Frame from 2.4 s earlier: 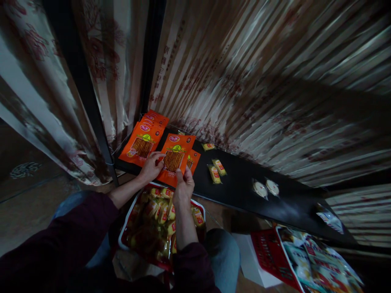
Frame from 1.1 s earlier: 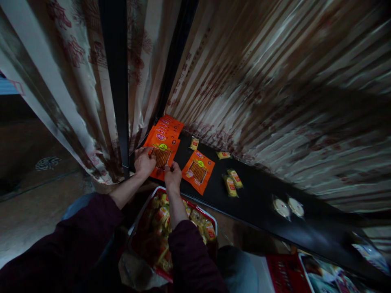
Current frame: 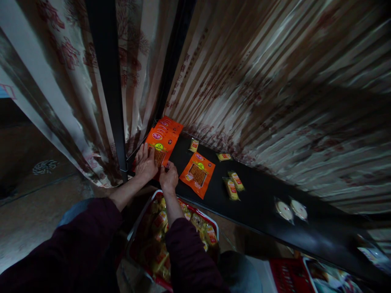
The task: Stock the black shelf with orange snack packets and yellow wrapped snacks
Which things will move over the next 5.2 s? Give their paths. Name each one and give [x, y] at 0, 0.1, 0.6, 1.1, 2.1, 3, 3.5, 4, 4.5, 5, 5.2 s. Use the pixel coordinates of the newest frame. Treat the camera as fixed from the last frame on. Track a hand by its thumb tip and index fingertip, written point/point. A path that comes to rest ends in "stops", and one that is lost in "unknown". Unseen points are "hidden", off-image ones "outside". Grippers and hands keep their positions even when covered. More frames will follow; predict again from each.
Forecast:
orange snack packet: [198, 174] [198, 174] [198, 174] [198, 174] [201, 174] [200, 179] [196, 179] [195, 177] [183, 171] [170, 163] [164, 160]
left hand: [154, 160]/[152, 148] [155, 161]/[153, 148] [158, 159]/[154, 148] [157, 158]/[155, 146] [182, 175]/[190, 173] [188, 186]/[193, 182] [185, 182]/[189, 174] [181, 177]/[183, 167] [169, 170]/[176, 167] [155, 161]/[163, 157] [150, 159]/[157, 154]
right hand: [164, 167]/[164, 163] [164, 167]/[165, 162] [164, 163]/[167, 154] [164, 162]/[166, 154] [191, 176]/[190, 170] unknown

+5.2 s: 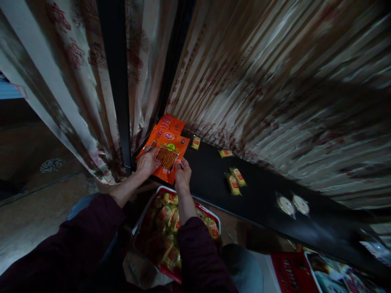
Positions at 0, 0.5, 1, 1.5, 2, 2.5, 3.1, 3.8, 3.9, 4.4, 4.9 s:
orange snack packet: [167, 156] [162, 152] [161, 149] stops
left hand: [154, 156]/[160, 150] [149, 152]/[153, 148] [153, 152]/[153, 147] [157, 155]/[153, 144] [162, 156]/[156, 144] [163, 156]/[156, 144] [162, 156]/[156, 142] [163, 155]/[157, 141] stops

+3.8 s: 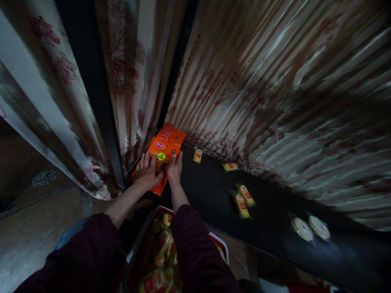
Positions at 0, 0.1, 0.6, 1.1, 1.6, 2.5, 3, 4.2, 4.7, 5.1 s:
right hand: [175, 154]/[180, 151] [175, 154]/[178, 149] [175, 153]/[178, 149] [179, 149]/[180, 145] [180, 149]/[181, 146] [174, 164]/[175, 159] [171, 164]/[174, 160] [170, 170]/[172, 165] [176, 161]/[177, 158] [176, 158]/[178, 155]

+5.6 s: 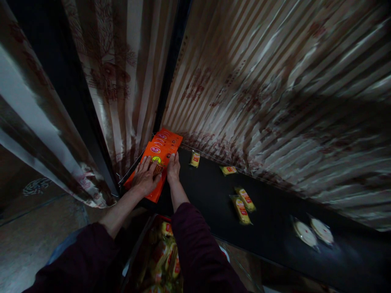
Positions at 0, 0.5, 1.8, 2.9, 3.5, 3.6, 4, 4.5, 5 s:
left hand: [159, 174]/[156, 161] [160, 173]/[157, 160] [160, 174]/[158, 160] [156, 175]/[154, 162] [167, 189]/[172, 180] [174, 205]/[183, 197] [189, 259]/[201, 252] [186, 279]/[195, 259] [188, 284]/[196, 269]
right hand: [175, 154]/[176, 151] [177, 152]/[178, 150] [181, 151]/[180, 149] [167, 171]/[168, 165] [178, 208]/[180, 194] [180, 222]/[182, 206] [198, 268]/[194, 251] [199, 287]/[195, 269] outside/[190, 276]

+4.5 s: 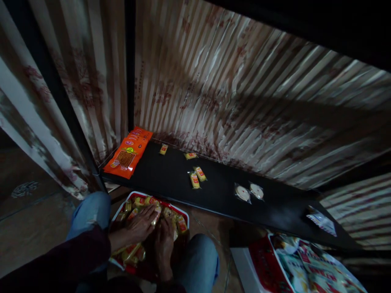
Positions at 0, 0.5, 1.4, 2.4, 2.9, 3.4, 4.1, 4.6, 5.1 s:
yellow wrapped snack: hidden hidden [148, 220] [151, 218] [154, 217] [155, 222] [159, 220] [167, 220] [162, 217]
left hand: [151, 225]/[159, 213] [152, 227]/[159, 219] [147, 226]/[150, 213] [153, 219]/[155, 215] [155, 210]/[154, 211] [155, 214]/[155, 216] [160, 225]/[157, 224] [162, 229]/[160, 220] [159, 226]/[159, 213]
right hand: [161, 229]/[160, 221] [156, 233]/[154, 223] [153, 236]/[153, 224] [155, 229]/[156, 218] [154, 227]/[157, 218] [157, 230]/[158, 219] [158, 233]/[162, 221] [168, 233]/[171, 220] unknown

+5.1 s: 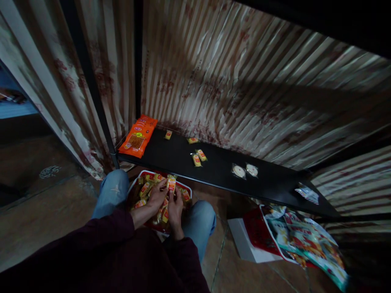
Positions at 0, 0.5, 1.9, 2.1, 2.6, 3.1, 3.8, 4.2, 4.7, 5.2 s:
yellow wrapped snack: [172, 183] [167, 165] [161, 136] [161, 133] [160, 131] [162, 131] [161, 129] [165, 130] [162, 127] [160, 125]
left hand: [169, 189]/[169, 180] [164, 169]/[165, 164] [159, 139]/[159, 135] [159, 138]/[158, 133] [158, 135]/[159, 132] [160, 135]/[162, 133] [160, 132]/[162, 130] [162, 134]/[164, 132] [160, 132]/[161, 130] [158, 131]/[158, 129]

